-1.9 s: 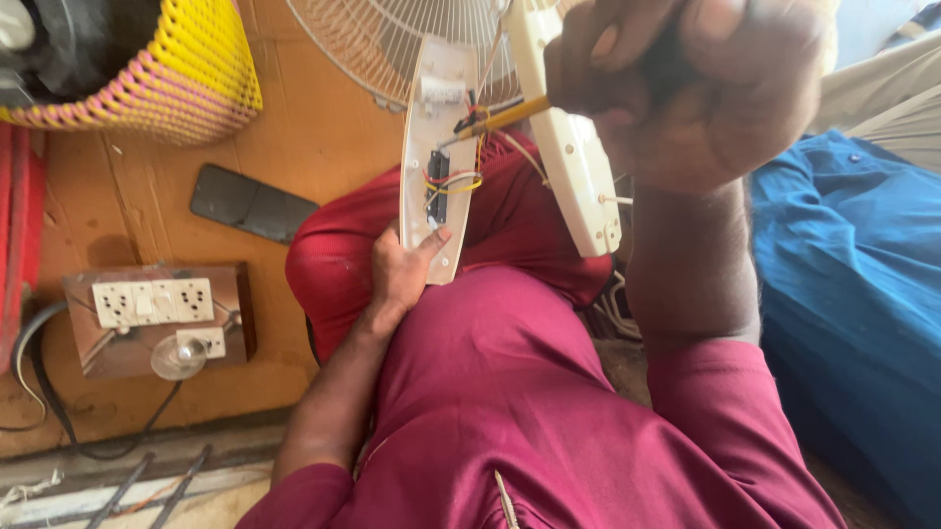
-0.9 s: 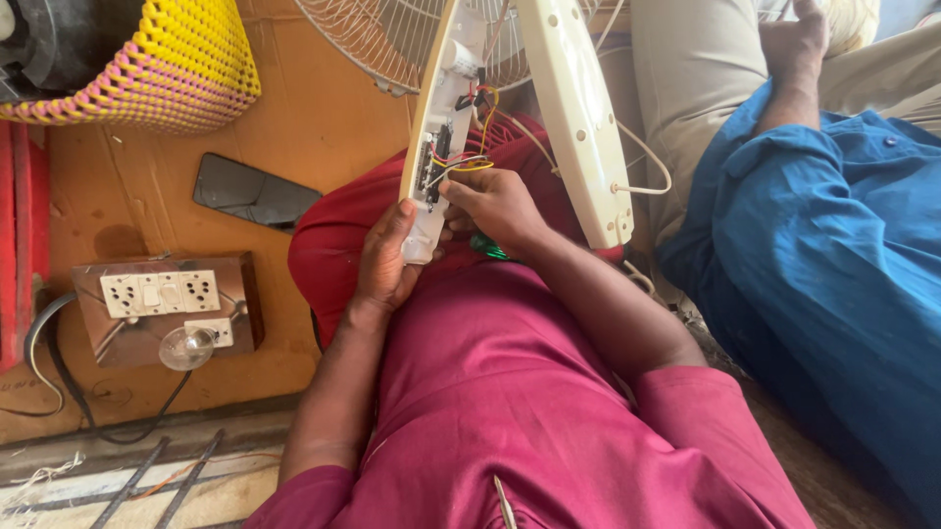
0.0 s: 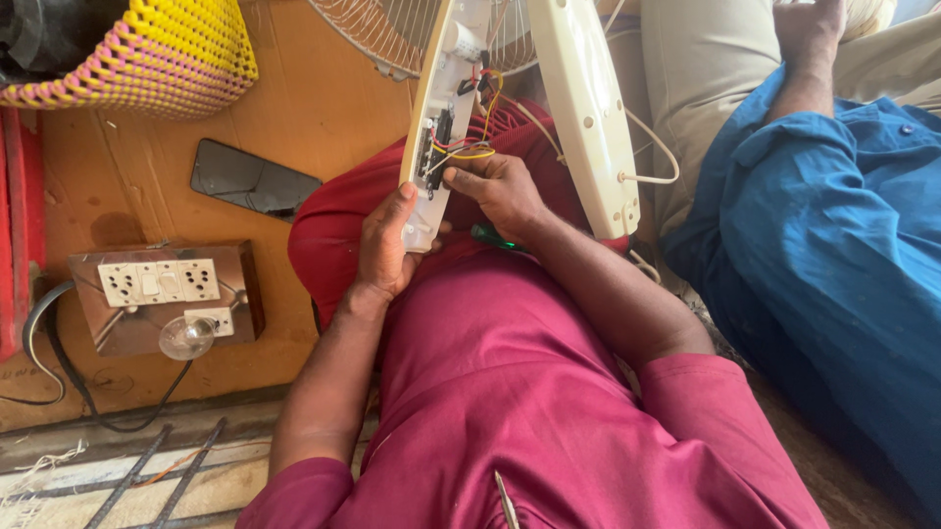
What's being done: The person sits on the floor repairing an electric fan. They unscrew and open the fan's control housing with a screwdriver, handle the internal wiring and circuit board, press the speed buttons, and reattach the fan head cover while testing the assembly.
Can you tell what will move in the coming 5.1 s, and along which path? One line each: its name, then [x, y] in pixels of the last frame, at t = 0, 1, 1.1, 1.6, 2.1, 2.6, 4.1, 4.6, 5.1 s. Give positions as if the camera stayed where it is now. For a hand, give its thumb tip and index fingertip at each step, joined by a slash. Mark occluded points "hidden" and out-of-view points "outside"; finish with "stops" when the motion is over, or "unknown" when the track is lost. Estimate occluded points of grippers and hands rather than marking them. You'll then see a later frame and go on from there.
cream fan control panel cover with buttons: [445, 118] [473, 123] [475, 123] [477, 121] [480, 122] [478, 125] [479, 122] [479, 121] [492, 95]
left hand: [403, 187]/[429, 185] [487, 253]/[412, 180] [487, 252]/[424, 180] [486, 246]/[427, 182] [491, 248]/[428, 181] [489, 247]/[426, 183] [491, 246]/[428, 182] [493, 247]/[430, 184] [455, 134]/[481, 140]
right hand: [448, 174]/[437, 166] [471, 167]/[454, 146] [471, 167]/[455, 146] [461, 176]/[458, 148] [477, 155]/[461, 142] [477, 155]/[459, 142] [483, 115]/[463, 120] [498, 110]/[470, 117] [518, 94]/[494, 85]

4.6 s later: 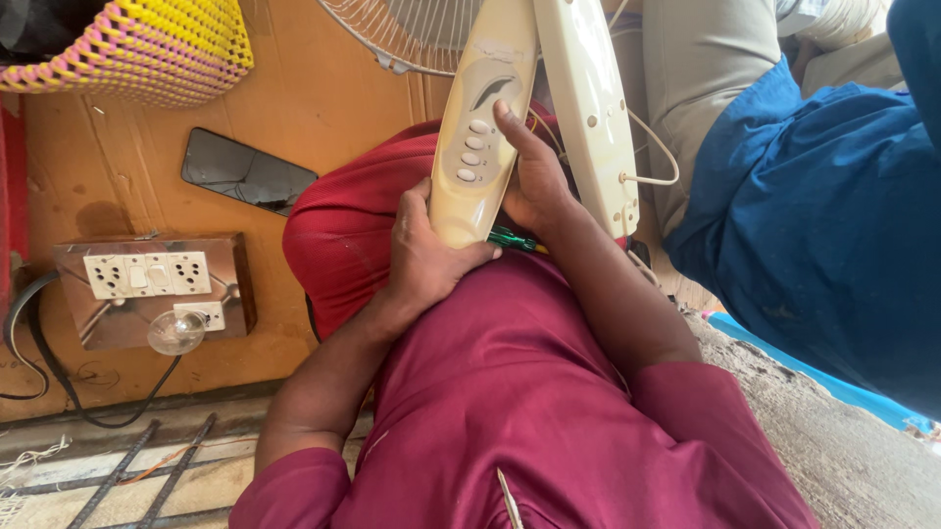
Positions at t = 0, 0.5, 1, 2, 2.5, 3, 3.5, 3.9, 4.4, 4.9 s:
cream fan control panel cover with buttons: [482, 118] [496, 92] [509, 48] [514, 68] [509, 95] [510, 75] [515, 70] [519, 72] [519, 84] [520, 93]
left hand: [494, 245]/[432, 180] [458, 130]/[483, 137] [485, 96]/[500, 89] [486, 112]/[500, 108] [494, 140]/[500, 130] [500, 129]/[498, 108] [508, 119]/[507, 99] [523, 152]/[507, 108] [522, 167]/[509, 128] [520, 178]/[505, 136]
right hand: [502, 107]/[473, 113] [522, 91]/[498, 81] [535, 49]/[513, 42] [543, 125]/[544, 111] [515, 137]/[496, 126] [514, 132]/[492, 115] [522, 120]/[502, 100] [537, 89]/[510, 93] [525, 83]/[515, 79] [516, 152]/[531, 96]

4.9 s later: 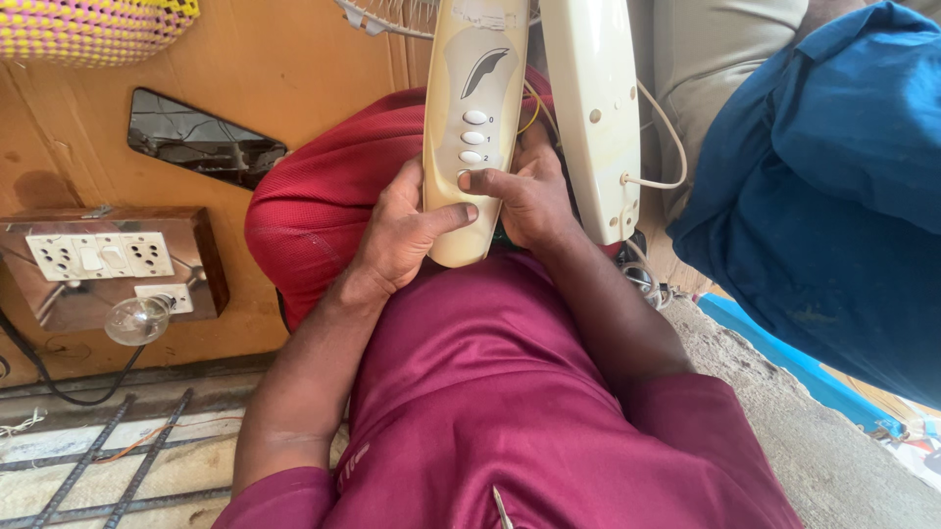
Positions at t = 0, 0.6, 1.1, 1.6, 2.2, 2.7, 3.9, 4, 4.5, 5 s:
cream fan control panel cover with buttons: [475, 112] [485, 126] [484, 126] [485, 129] stops
left hand: [471, 212]/[458, 158] [510, 245]/[461, 164] [508, 241]/[458, 171] [506, 249]/[465, 169] [505, 251]/[463, 172] [505, 257]/[468, 175] stops
right hand: [467, 182]/[491, 111] [513, 203]/[531, 146] [510, 191]/[524, 149] [505, 178]/[498, 143] [509, 174]/[500, 139] [498, 125]/[486, 102] [502, 169]/[485, 123] [494, 185]/[488, 129] [501, 128]/[480, 116] [484, 189]/[488, 129]

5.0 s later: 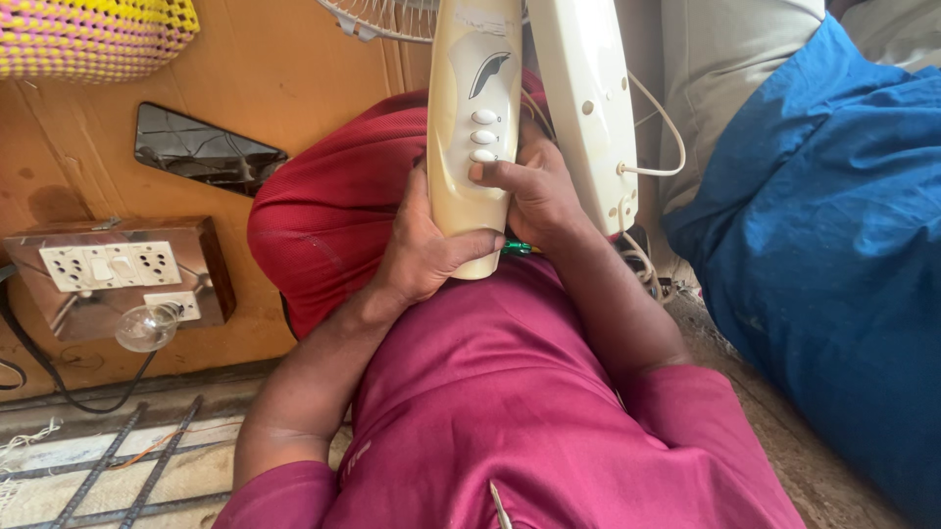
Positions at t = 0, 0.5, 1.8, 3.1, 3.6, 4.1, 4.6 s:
right hand: [479, 171]/[481, 113] [493, 110]/[475, 102] [480, 157]/[471, 129] [494, 119]/[472, 111] [495, 125]/[473, 107] [484, 160]/[474, 122] [493, 117]/[476, 114]

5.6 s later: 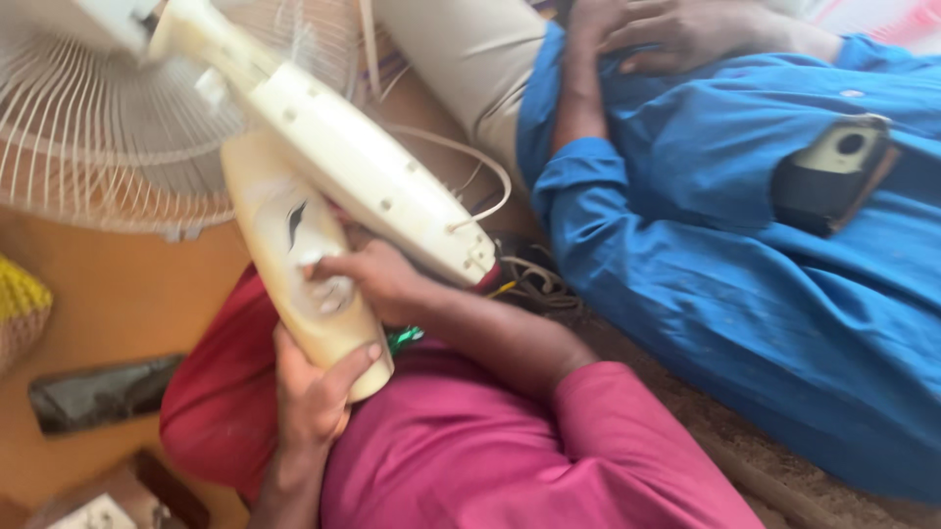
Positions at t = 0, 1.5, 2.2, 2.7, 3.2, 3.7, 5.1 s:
cream fan control panel cover with buttons: [303, 259] [327, 255] [326, 254] [331, 255] [328, 255] [296, 263] [289, 266]
left hand: [374, 350]/[322, 292] [396, 340]/[343, 291] [399, 341]/[345, 294] [393, 340]/[347, 294] [404, 333]/[339, 290] [340, 358]/[323, 300] [271, 338]/[341, 301]
right hand: [314, 269]/[305, 238] [344, 281]/[325, 249] [346, 248]/[324, 248] [357, 273]/[335, 255] [341, 280]/[328, 254] [372, 293]/[365, 272] [327, 293]/[318, 296]

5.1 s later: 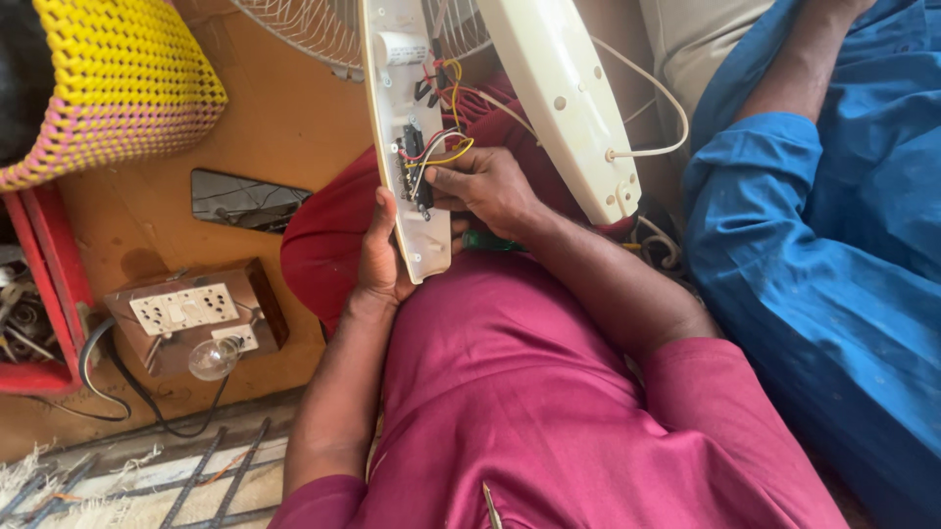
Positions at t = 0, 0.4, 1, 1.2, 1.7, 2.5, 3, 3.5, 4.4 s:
cream fan control panel cover with buttons: [407, 132] [407, 147] stops
right hand: [432, 172]/[422, 174] [438, 191]/[430, 183] [422, 204]/[419, 190] [425, 206]/[422, 194] [425, 208]/[423, 194] [431, 188]/[427, 184] stops

